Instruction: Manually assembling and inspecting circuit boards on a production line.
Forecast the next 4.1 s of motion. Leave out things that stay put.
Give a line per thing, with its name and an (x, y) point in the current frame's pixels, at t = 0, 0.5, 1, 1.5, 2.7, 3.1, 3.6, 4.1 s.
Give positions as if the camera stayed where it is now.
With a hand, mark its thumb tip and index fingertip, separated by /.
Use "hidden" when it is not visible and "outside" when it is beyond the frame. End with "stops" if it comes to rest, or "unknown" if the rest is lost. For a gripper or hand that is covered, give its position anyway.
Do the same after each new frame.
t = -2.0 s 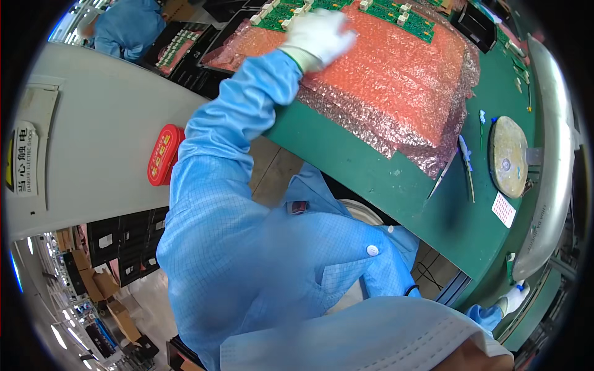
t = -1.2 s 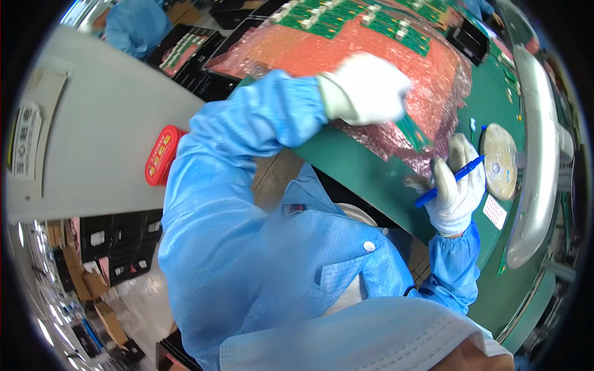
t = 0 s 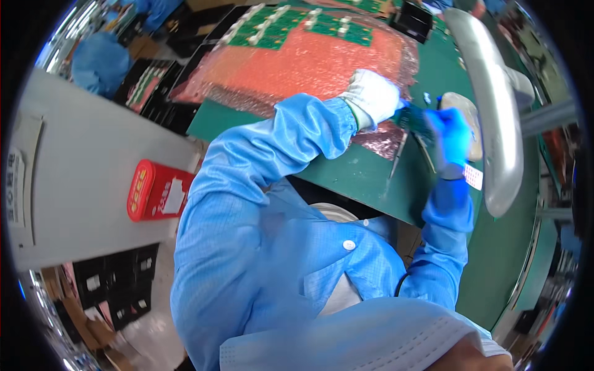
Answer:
green circuit board with white connectors: (413, 120) (418, 120) (429, 132) (418, 138) (415, 122) stops
green circuit board with white connectors: hidden hidden (395, 89) (378, 85) stops
blue pen: (441, 134) (439, 137) (464, 150) (456, 152) stops
left hand: (400, 106)/(383, 102) (379, 89)/(378, 85) (399, 88)/(397, 71) (400, 118)/(407, 135) (391, 98)/(407, 122) (392, 99)/(407, 123) (395, 105)/(406, 130) (395, 103)/(408, 128)
right hand: (428, 117)/(433, 118) (425, 121)/(431, 127) (440, 149)/(447, 129) (447, 140)/(443, 129) (443, 143)/(443, 131) (443, 143)/(443, 131) (436, 144)/(439, 134) (448, 143)/(448, 132)

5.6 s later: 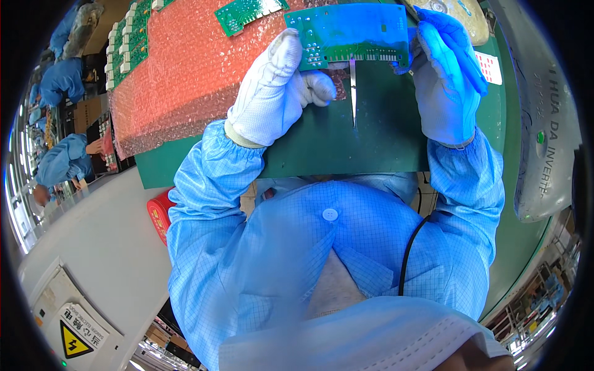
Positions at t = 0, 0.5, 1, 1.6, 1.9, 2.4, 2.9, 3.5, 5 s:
green circuit board with white connectors: (348, 35) (353, 56) (353, 58) (339, 71) (336, 76) (340, 83) (336, 58) (333, 43) (344, 59)
blue pen: (455, 54) (429, 107) (430, 102) (425, 49) (419, 51) (416, 52) (439, 50) (466, 71) (470, 94)
left hand: (281, 35)/(330, 37) (330, 71)/(333, 29) (336, 70)/(341, 36) (333, 82)/(333, 48) (333, 100)/(311, 49) (339, 112)/(291, 44) (302, 80)/(271, 21) (319, 76)/(282, 12) (327, 88)/(296, 22)
right hand: (416, 53)/(408, 21) (420, 86)/(399, 71) (420, 84)/(399, 71) (398, 27)/(383, 20) (397, 38)/(374, 27) (404, 44)/(377, 27) (418, 45)/(397, 20) (476, 58)/(437, 22) (456, 56)/(430, 45)

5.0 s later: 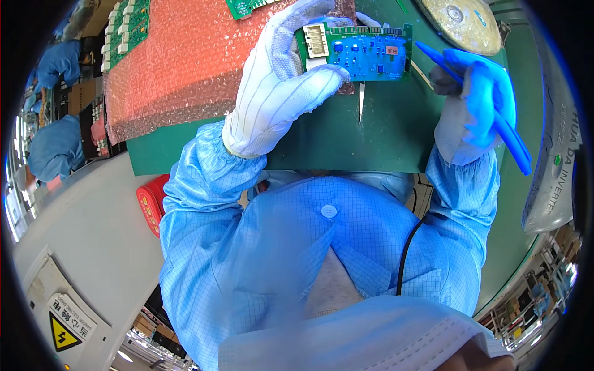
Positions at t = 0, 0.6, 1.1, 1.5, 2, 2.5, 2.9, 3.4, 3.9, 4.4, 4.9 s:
green circuit board with white connectors: (358, 53) (426, 29) (411, 31) (410, 33) (458, 75) hidden hidden hidden hidden hidden (536, 114)
green circuit board with white connectors: (251, 6) (251, 6) (251, 6) (251, 6) (251, 6) outside (405, 15) (397, 32) outside stops
blue pen: (483, 102) (492, 73) (487, 81) (485, 68) (514, 92) (504, 73) (493, 54) (484, 69) (467, 50) (376, 78) (396, 102)
left hand: (339, 80)/(310, 10) (381, 33)/outside (395, 34)/outside (397, 46)/outside (400, 98)/(396, 22) (264, 22)/outside (376, 64)/outside (368, 71)/outside (304, 13)/outside (296, 25)/outside outside
right hand: (473, 64)/(447, 49) (469, 44)/(460, 19) (464, 47)/(471, 21) (463, 40)/(460, 16) (489, 74)/(493, 55) (542, 145)/(553, 148) (467, 27)/(441, 3) (459, 39)/(435, 23) (434, 25)/(437, 11) (359, 80)/(369, 69) (400, 102)/(391, 84)

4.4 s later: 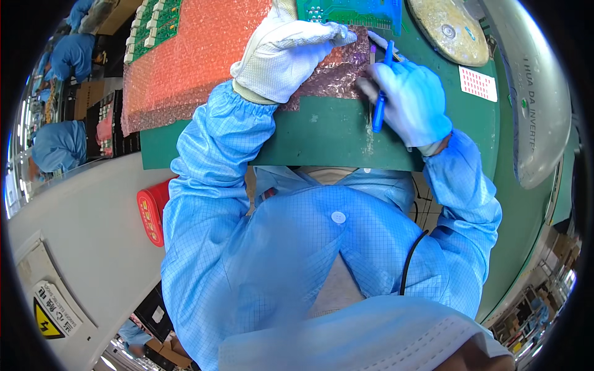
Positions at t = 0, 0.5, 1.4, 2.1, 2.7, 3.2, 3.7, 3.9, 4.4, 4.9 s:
green circuit board with white connectors: (350, 12) (352, 8) (367, 19) (371, 23) (390, 44) (384, 36) (391, 44) (393, 43) (383, 31) (387, 37)
blue pen: (383, 87) (400, 109) (403, 159) (478, 125) (456, 90) (448, 100) (455, 90) (463, 87) (472, 104) (441, 93)
metal scalpel: (371, 79) (375, 94) (396, 138) (463, 111) (437, 53) (420, 50) (436, 51) (442, 47) (448, 72) (427, 68)
left hand: (325, 34)/outside outside outside (337, 3)/outside (376, 43)/(367, 25) (371, 42)/(355, 29) (378, 40)/(366, 30) (374, 43)/(372, 22) (365, 37)/(358, 20) (371, 50)/(351, 23)
right hand: (369, 88)/(377, 79) (403, 110)/(395, 94) (395, 159)/(393, 138) (442, 97)/(451, 85) (423, 76)/(431, 56) (403, 87)/(415, 72) (425, 81)/(436, 60) (439, 76)/(444, 49) (402, 53)/(393, 45) (413, 79)/(415, 54)

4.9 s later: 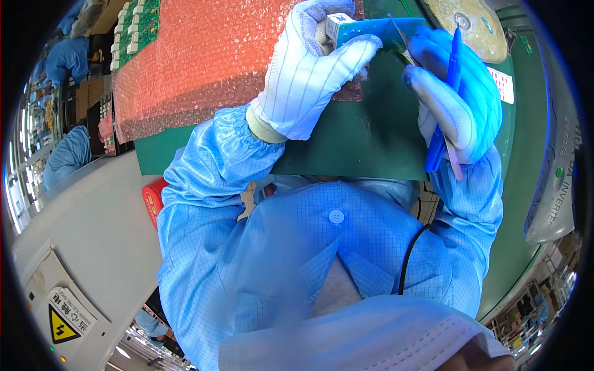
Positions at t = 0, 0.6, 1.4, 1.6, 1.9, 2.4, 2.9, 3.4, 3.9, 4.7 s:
green circuit board with white connectors: (379, 33) (381, 39) (383, 44) (382, 44) (382, 48) (384, 51) (381, 39) (382, 42) (344, 14) (359, 24)
blue pen: (447, 100) (469, 100) (467, 98) (456, 98) (474, 98) (477, 102) (467, 107) (467, 107) (465, 103) (474, 108)
metal scalpel: (429, 95) (447, 79) (448, 75) (441, 78) (451, 73) (453, 75) (451, 89) (449, 91) (456, 91) (400, 34)
left hand: (361, 47)/(336, 12) (365, 45)/(340, 15) (367, 54)/(352, 31) (366, 45)/(350, 27) (352, 78)/(376, 55) (372, 57)/(357, 36) (364, 49)/(344, 28) (360, 52)/(334, 24) outside (338, 47)/outside
right hand: (414, 80)/(416, 52) (427, 83)/(432, 63) (439, 76)/(448, 53) (430, 77)/(439, 57) (457, 85)/(450, 47) (451, 78)/(457, 51) (446, 91)/(444, 51) (442, 98)/(433, 70) (433, 73)/(440, 52) (453, 85)/(445, 50)

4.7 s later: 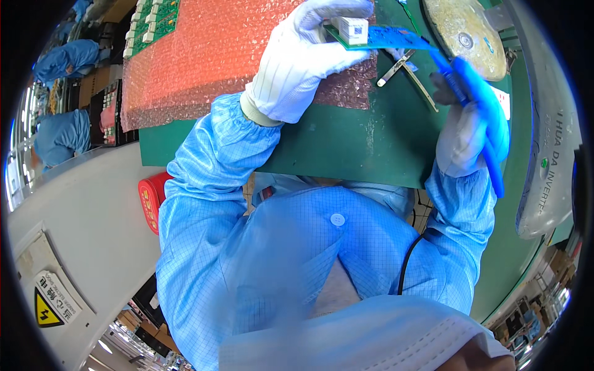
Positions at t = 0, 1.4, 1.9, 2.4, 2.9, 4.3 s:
green circuit board with white connectors: (379, 37) (380, 73) (384, 89) (412, 46) (401, 40) (401, 51)
blue pen: (475, 121) (463, 81) (462, 82) (486, 87) (496, 115) (495, 123)
left hand: (358, 56)/(350, 10) (363, 87)/(381, 31) (381, 109)/(386, 39) (376, 82)/(350, 2) (360, 80)/outside (377, 83)/(350, 6)
right hand: (458, 99)/(453, 68) (447, 58)/(425, 39) (446, 64)/(430, 40) (467, 61)/(459, 37) (504, 91)/(485, 54) (482, 86)/(473, 60)

